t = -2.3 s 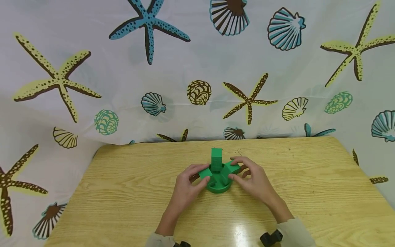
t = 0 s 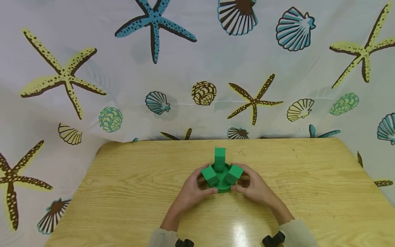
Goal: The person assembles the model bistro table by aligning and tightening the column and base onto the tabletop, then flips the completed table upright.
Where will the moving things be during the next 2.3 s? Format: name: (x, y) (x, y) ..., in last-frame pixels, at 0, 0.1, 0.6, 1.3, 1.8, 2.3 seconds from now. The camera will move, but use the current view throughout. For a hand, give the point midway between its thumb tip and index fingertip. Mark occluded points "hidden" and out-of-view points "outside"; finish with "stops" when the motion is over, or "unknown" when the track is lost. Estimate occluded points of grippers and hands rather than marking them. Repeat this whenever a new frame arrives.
green three-legged model table: (222, 178) (221, 180) (221, 179) (222, 163) (221, 161) (220, 166)
left hand: (202, 171) (202, 172) (202, 172) (202, 160) (197, 158) (197, 159)
right hand: (217, 170) (216, 172) (216, 173) (223, 160) (222, 159) (219, 160)

